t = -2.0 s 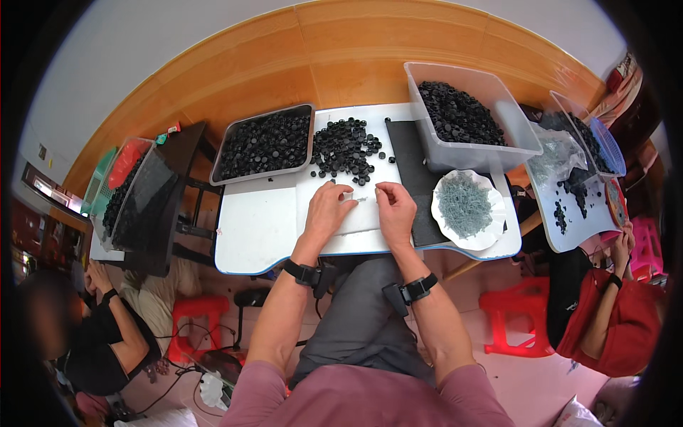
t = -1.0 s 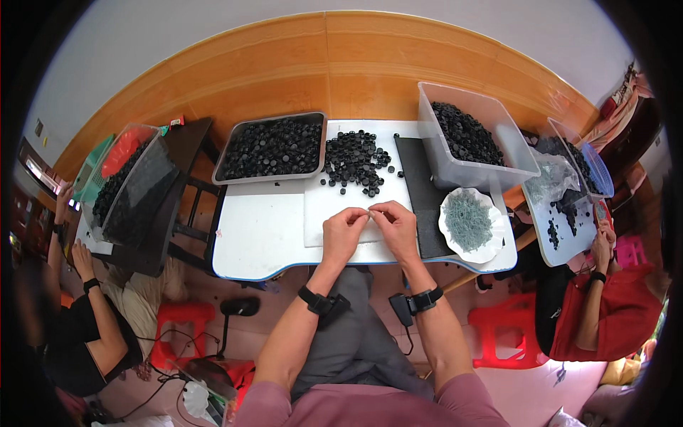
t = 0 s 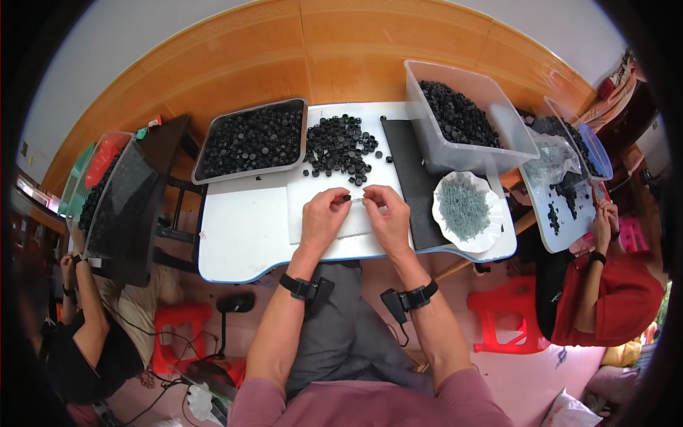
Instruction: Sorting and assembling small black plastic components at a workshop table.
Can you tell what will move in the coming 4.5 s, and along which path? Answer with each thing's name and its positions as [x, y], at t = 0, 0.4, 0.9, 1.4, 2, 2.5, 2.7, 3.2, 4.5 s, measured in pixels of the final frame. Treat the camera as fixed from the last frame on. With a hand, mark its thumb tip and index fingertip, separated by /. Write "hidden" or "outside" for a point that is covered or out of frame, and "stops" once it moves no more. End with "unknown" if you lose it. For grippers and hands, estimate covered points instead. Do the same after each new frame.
small black plastic wheel: [346, 197] [351, 203] [351, 208] [352, 203] [353, 205] [337, 191] [336, 190] [329, 185] hidden
thin metal axle pin: [361, 199] [357, 202] [358, 202] [359, 203] [362, 206] [344, 192] [344, 190] [338, 186] hidden
left hand: [349, 203]/[345, 192] [351, 209]/[350, 197] [354, 210]/[354, 201] [354, 207]/[352, 197] [358, 209]/[355, 199] [344, 195]/[337, 187] [343, 194]/[337, 186] [335, 188]/[330, 180] [343, 194]/[344, 188]
right hand: [368, 199]/[368, 190] [364, 203]/[364, 192] [361, 206]/[361, 197] [362, 203]/[362, 202] [363, 205]/[364, 204] [367, 178]/[372, 171] [362, 176]/[371, 171] [347, 200]/[347, 189] [351, 201]/[350, 191]

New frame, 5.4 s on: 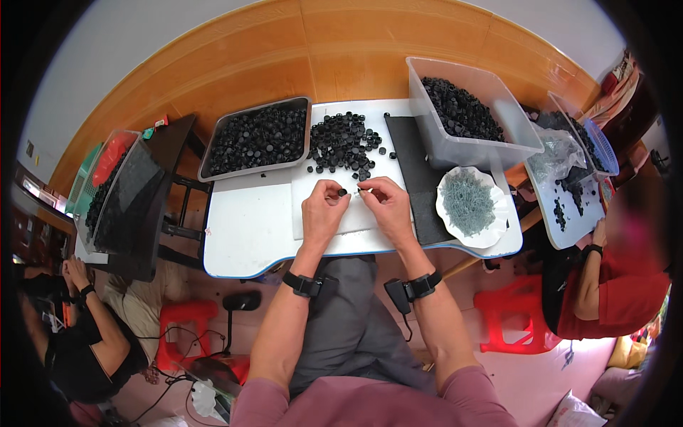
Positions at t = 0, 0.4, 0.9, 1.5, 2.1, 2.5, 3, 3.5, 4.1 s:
small black plastic wheel: [360, 189] [356, 193] [355, 196] [351, 197] [354, 198] [355, 196] [352, 198] [349, 199] hidden
left hand: [347, 195]/[340, 185] [352, 201]/[345, 189] [351, 203]/[345, 193] [352, 204]/[346, 192] [355, 204]/[349, 192] [356, 204]/[350, 193] stops
right hand: [364, 191]/[361, 184] [358, 197]/[359, 190] [357, 201]/[360, 192] [356, 202]/[356, 196] [360, 198]/[358, 191] [361, 198]/[360, 192] [360, 201]/[357, 196] [355, 203]/[350, 192] [359, 203]/[352, 191]

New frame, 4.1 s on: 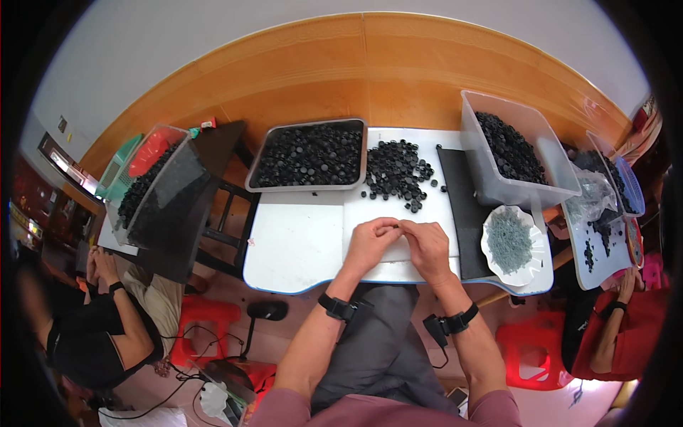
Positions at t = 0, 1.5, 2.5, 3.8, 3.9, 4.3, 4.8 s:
left hand: [399, 231]/[400, 225] [361, 195]/[364, 188] [380, 212]/[375, 204] [402, 231]/[406, 218] [405, 230]/[409, 218] [403, 225]/[402, 223] [410, 230]/[408, 227]
right hand: [408, 232]/[404, 220] [420, 220]/[417, 209] [431, 217]/[432, 205] [417, 224]/[420, 222] stops

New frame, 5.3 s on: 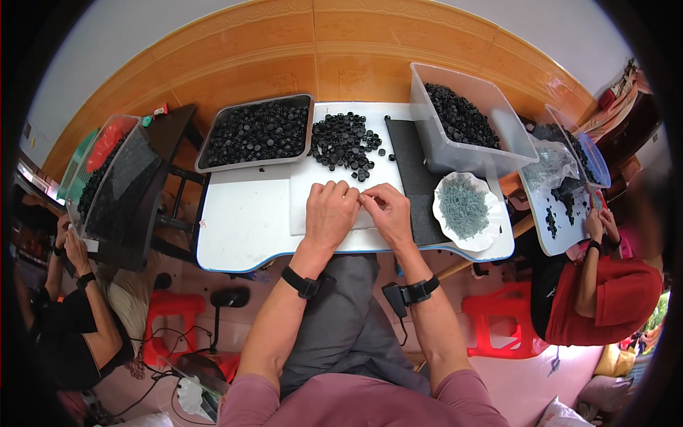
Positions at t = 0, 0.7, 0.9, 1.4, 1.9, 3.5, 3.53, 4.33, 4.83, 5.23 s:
small black plastic wheel: hidden [331, 202] [340, 203] [349, 202] stops
thin metal axle pin: [362, 194] [363, 193] [358, 196] [353, 201] hidden [353, 204] [353, 205] hidden hidden [352, 205]
left hand: [357, 199]/[354, 196] [328, 213]/[322, 200] [338, 209]/[333, 198] [348, 210]/[344, 199] [351, 208]/[348, 195] [349, 209]/[347, 197] [349, 209]/[347, 197] [351, 209]/[350, 198] [354, 210]/[352, 200] [346, 204]/[343, 198]

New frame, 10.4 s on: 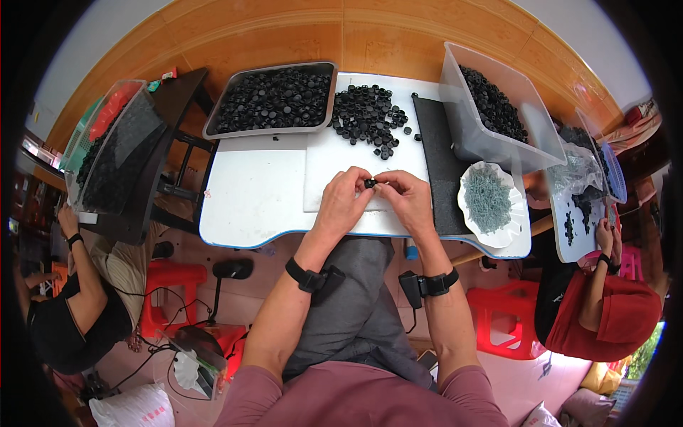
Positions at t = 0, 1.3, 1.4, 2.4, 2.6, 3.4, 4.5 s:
left hand: [373, 190]/[368, 177] [367, 193]/[365, 179] [367, 193]/[365, 179] [362, 193]/[360, 184] [361, 194]/[361, 182] [363, 196]/[361, 188] [340, 135]/[340, 120]
right hand: [378, 186]/[377, 178] [377, 190]/[375, 184] [376, 190]/[375, 184] [375, 196]/[371, 186] [375, 196]/[372, 185] [374, 191]/[375, 177] [395, 174]/[395, 171]

